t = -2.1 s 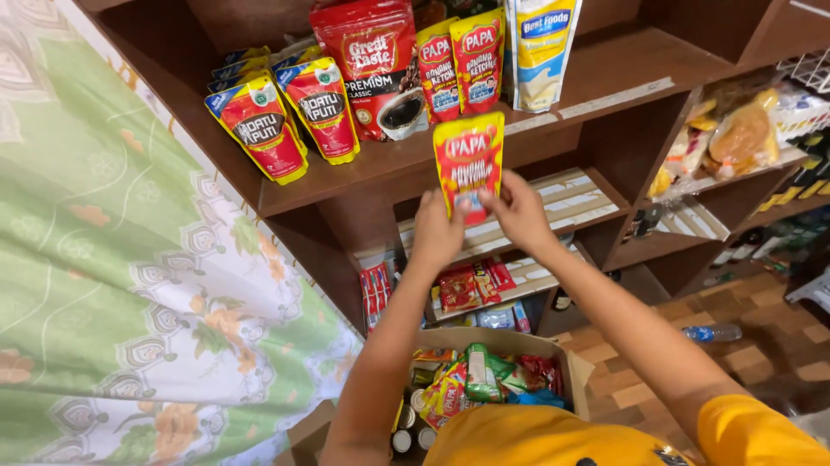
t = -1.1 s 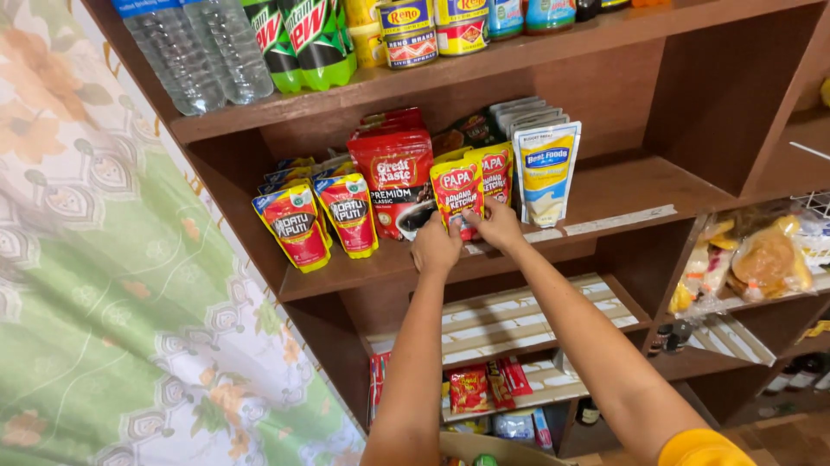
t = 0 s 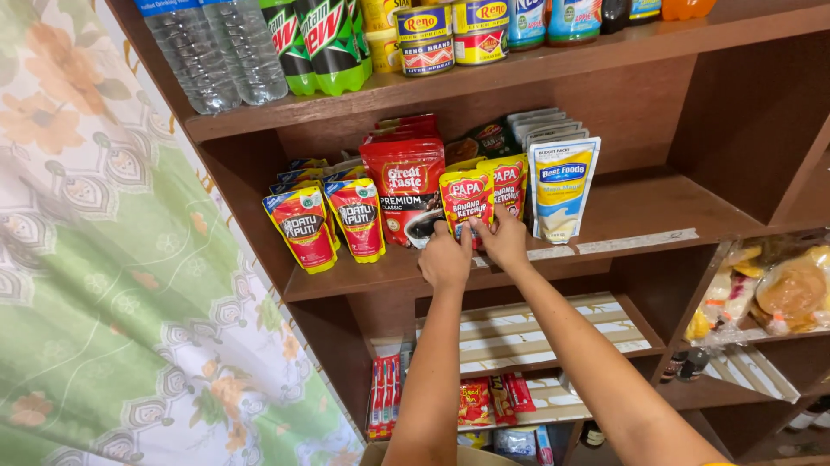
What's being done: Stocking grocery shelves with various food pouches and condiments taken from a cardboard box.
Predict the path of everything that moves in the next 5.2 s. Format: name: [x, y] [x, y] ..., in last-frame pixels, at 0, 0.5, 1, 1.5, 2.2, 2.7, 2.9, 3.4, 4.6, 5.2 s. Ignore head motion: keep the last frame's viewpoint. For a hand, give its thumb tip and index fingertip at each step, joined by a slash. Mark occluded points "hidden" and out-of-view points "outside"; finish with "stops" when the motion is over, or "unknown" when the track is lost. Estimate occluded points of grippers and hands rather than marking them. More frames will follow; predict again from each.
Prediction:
red and yellow Papa banana ketchup pouch: hidden hidden hidden hidden outside outside outside [432, 455] [479, 427] [484, 434]
red and yellow Papa banana ketchup pouch: hidden hidden hidden hidden hidden hidden hidden [404, 455] [405, 431] [405, 431]
left hand: [467, 224]/[447, 234] [467, 223]/[445, 234] [465, 227]/[445, 234] [474, 229]/[439, 210] outside outside outside outside [481, 460]/[470, 424] [452, 411]/[462, 407]
right hand: [470, 219]/[485, 219] [473, 220]/[491, 210] [472, 222]/[494, 208] [486, 216]/[520, 187] outside outside outside [441, 463]/[440, 452] [493, 423]/[484, 421] [502, 422]/[486, 425]

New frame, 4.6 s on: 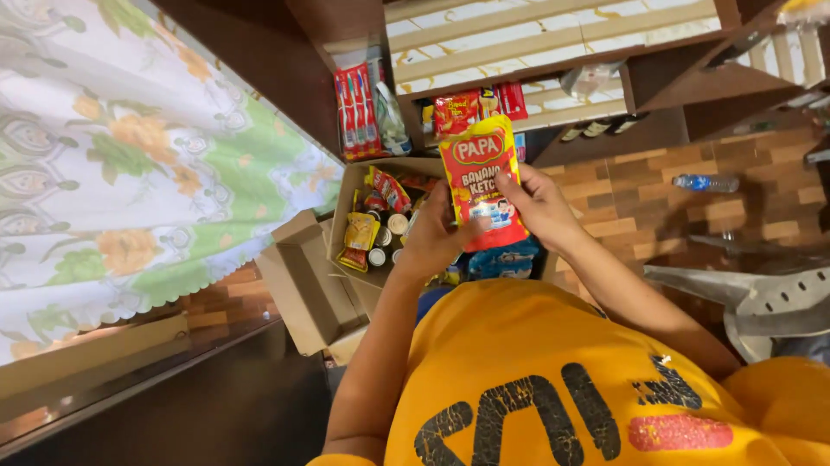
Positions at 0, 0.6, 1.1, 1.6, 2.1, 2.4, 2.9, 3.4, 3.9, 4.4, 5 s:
red and yellow Papa banana ketchup pouch: [484, 184] [491, 194] [493, 184] [502, 186] [508, 184] [508, 172] [497, 192] [500, 207] [493, 179] [502, 177] [496, 191]
left hand: [485, 222]/[472, 181] [455, 169]/[466, 161] [475, 181]/[496, 187] [492, 195]/[500, 187] [513, 212]/[521, 199] [503, 221]/[508, 200] [475, 181]/[486, 175] [456, 183]/[472, 205] [456, 155]/[472, 158] [503, 202]/[507, 182] [471, 171]/[490, 160]
right hand: [502, 179]/[488, 176] [517, 179]/[492, 182] [524, 170]/[502, 169] [525, 166]/[498, 167] [534, 157]/[499, 166] [514, 180]/[502, 169] [536, 163]/[497, 173] [531, 150]/[503, 157] [511, 178]/[493, 175] [523, 158]/[500, 160] [516, 165]/[494, 160]

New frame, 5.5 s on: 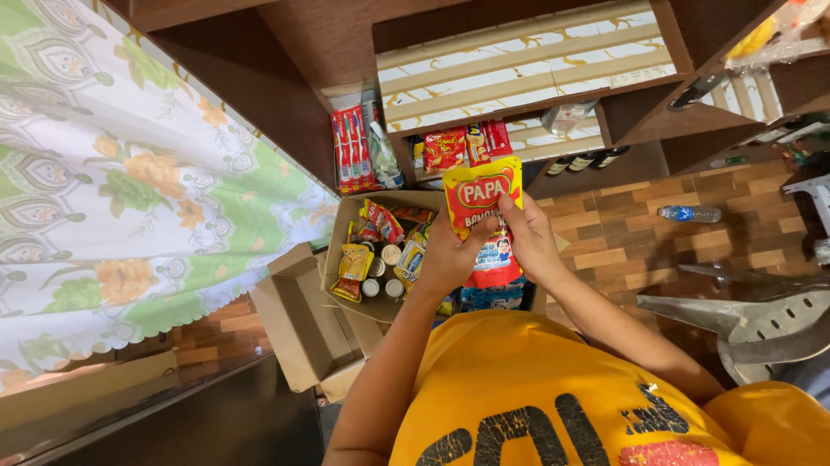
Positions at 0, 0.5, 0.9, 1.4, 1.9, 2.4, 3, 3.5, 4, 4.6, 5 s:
red and yellow Papa banana ketchup pouch: [486, 221] [483, 234] [473, 217] [492, 159] outside outside outside outside outside outside outside
left hand: [494, 220]/[487, 196] [442, 198]/[456, 208] [432, 180]/[455, 179] [489, 174]/[492, 167] outside outside outside outside outside outside outside
right hand: [507, 198]/[488, 189] [506, 191]/[480, 200] [491, 208]/[474, 204] [500, 177]/[498, 171] outside outside outside outside outside outside outside

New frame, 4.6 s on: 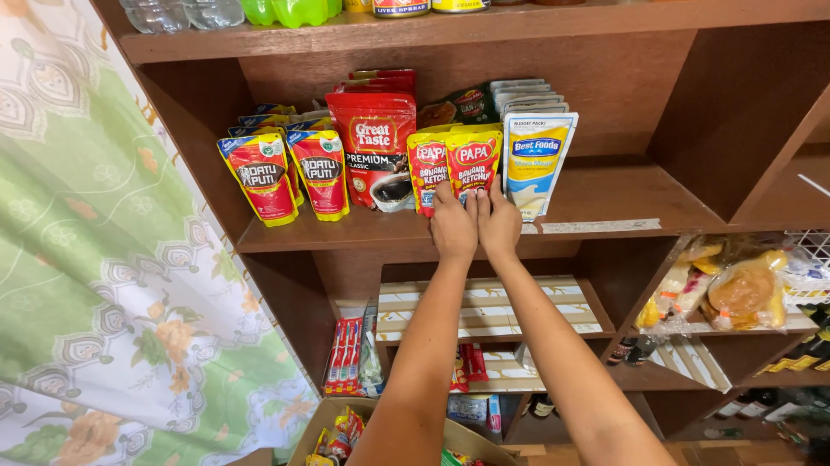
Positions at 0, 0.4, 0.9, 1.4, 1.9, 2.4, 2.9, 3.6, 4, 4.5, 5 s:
red and yellow Papa banana ketchup pouch: [381, 425] [381, 425] [381, 425] [381, 425] [381, 425] [381, 425] [383, 412] [404, 421] [446, 384] [487, 395] [494, 388]
left hand: [472, 192]/[447, 186] [472, 196]/[446, 188] [472, 196]/[451, 196] [474, 201]/[464, 201] [436, 248]/[429, 245] [371, 451]/[366, 451] [386, 438]/[382, 440] [396, 442]/[385, 430] [434, 409]/[423, 361] [479, 423]/[476, 377] [447, 401]/[459, 377]
right hand: [480, 191]/[495, 175] [481, 198]/[499, 179] [479, 197]/[485, 183] [482, 196]/[487, 179] [483, 217]/[481, 207] [404, 428]/[402, 413] [384, 427]/[391, 402] [398, 413]/[401, 427] [448, 381]/[441, 390] [502, 384]/[484, 385] [501, 393]/[488, 388]

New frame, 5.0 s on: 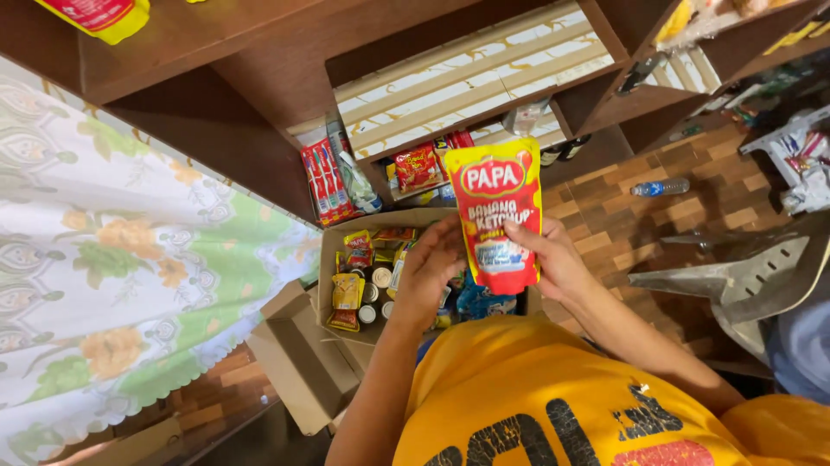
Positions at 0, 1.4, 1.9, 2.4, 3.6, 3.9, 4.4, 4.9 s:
red and yellow Papa banana ketchup pouch: [499, 216] [474, 252] [494, 254] [476, 247] [487, 251] [488, 255] [500, 250] [478, 248]
left hand: [454, 250]/[461, 217] [437, 235]/[465, 221] [506, 279]/[503, 252] [455, 238]/[474, 235] [469, 240]/[480, 238] [465, 241]/[483, 245] [519, 281]/[506, 256] [499, 279]/[490, 248]
right hand: [514, 223]/[496, 221] [503, 241]/[480, 240] [510, 243]/[492, 242] [501, 233]/[483, 237] [501, 230]/[482, 233] [494, 244]/[482, 242] [510, 195]/[492, 207] [505, 235]/[487, 243]

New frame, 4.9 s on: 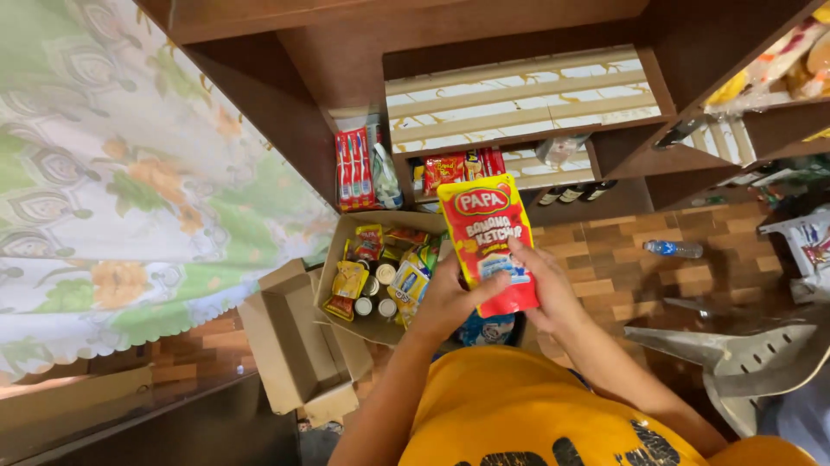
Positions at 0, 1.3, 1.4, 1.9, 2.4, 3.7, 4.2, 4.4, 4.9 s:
red and yellow Papa banana ketchup pouch: [490, 246] [508, 248] [505, 249] [510, 250] [519, 219] outside outside stops
left hand: [505, 279]/[501, 248] [501, 257]/[492, 233] [499, 257]/[490, 236] [523, 326]/[515, 260] [526, 275]/[526, 244] outside outside outside outside
right hand: [517, 241]/[497, 245] [526, 236]/[504, 236] [527, 234]/[502, 238] [544, 226]/[520, 226] [558, 195]/[527, 206] outside outside outside outside

